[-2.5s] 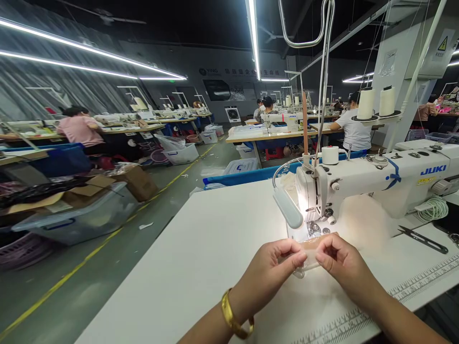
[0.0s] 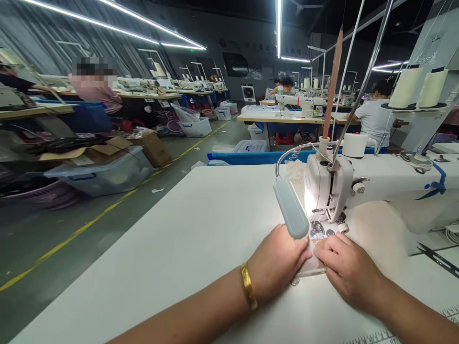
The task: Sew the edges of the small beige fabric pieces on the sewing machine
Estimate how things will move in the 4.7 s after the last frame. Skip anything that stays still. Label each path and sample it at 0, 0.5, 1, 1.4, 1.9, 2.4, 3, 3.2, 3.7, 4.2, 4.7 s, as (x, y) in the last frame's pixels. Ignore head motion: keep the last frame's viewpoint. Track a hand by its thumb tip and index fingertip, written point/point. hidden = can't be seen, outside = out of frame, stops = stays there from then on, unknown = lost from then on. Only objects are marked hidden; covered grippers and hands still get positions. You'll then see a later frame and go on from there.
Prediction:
left hand: (308, 250)/(308, 255) (311, 249)/(311, 240) (308, 249)/(308, 241) (308, 248)/(306, 242) (309, 245)/(307, 242) (308, 246)/(309, 239) (308, 246)/(305, 244) (309, 247)/(305, 245) (308, 247)/(309, 249) (306, 246)/(310, 251) (306, 248)/(308, 260)
right hand: (335, 262)/(320, 267) (332, 259)/(314, 258) (328, 254)/(313, 258) (328, 254)/(312, 253) (329, 256)/(312, 255) (331, 257)/(313, 254) (332, 259)/(313, 254) (332, 259)/(314, 255) (331, 257)/(313, 255) (329, 253)/(313, 248) (329, 256)/(310, 255)

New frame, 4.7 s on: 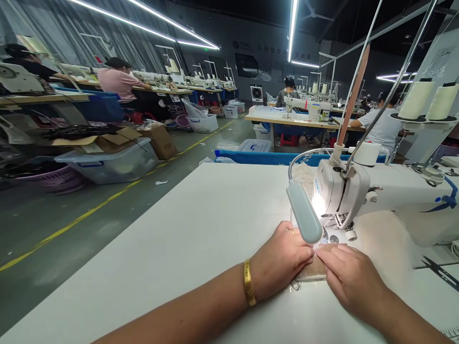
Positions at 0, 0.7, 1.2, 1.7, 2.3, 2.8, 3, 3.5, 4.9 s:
small sheer beige fabric piece: (316, 248) (318, 245) (319, 243) (305, 231) (298, 226) (306, 233) (311, 238) stops
small sheer beige fabric piece: hidden hidden hidden hidden (387, 255) (399, 267) (366, 291) (330, 287) (331, 317)
left hand: (311, 253)/(312, 265) (309, 242)/(314, 250) (309, 239)/(312, 246) (309, 238)/(302, 230) (301, 225)/(301, 226) unknown
right hand: (333, 262)/(314, 260) (338, 253)/(324, 248) (338, 248)/(329, 236) (335, 280)/(321, 279) (405, 270)/(399, 256) (415, 268)/(409, 277) (388, 290)/(381, 299) (356, 314)/(346, 308) outside/(331, 294)

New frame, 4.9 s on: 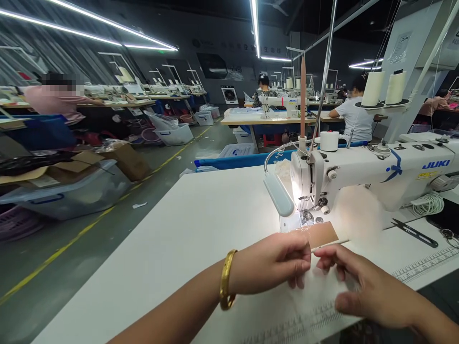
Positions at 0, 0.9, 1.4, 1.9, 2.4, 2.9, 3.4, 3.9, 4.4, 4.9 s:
small sheer beige fabric piece: (309, 272) (304, 245) (308, 248) (309, 249) (308, 249) (303, 248) (296, 244) (296, 241) (301, 237) (301, 238)
left hand: (316, 267)/(304, 274) (307, 238)/(298, 245) (307, 235)/(296, 244) (307, 235)/(300, 245) (306, 236)/(299, 243) (300, 236)/(294, 250) (301, 236)/(293, 233) (303, 232)/(291, 230) (297, 234)/(299, 234) (300, 236)/(299, 232)
right hand: (328, 313)/(314, 261) (307, 240)/(315, 252) (308, 240)/(314, 247) (309, 240)/(313, 246) (311, 236)/(313, 246) (311, 245)/(315, 254) (315, 251)/(319, 257) (319, 244)/(306, 248) stops

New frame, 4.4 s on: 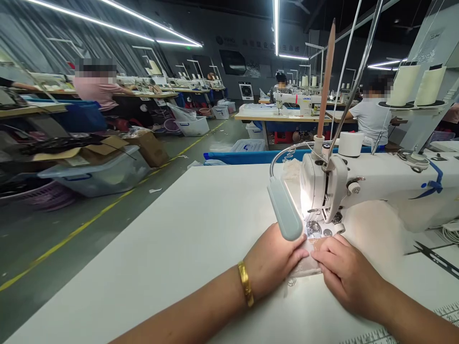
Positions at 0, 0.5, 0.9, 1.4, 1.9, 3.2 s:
small sheer beige fabric piece: (308, 252) (308, 253) (307, 250) (307, 248) (306, 249) (309, 242)
left hand: (304, 248)/(305, 248) (306, 250)/(305, 245) (306, 246)/(307, 236) (306, 245)/(303, 242) (303, 243)/(306, 247) (300, 241)/(305, 253)
right hand: (328, 264)/(311, 266) (328, 263)/(311, 265) (325, 260)/(320, 275) (324, 260)/(310, 264) (323, 259)/(307, 258) (323, 252)/(311, 253)

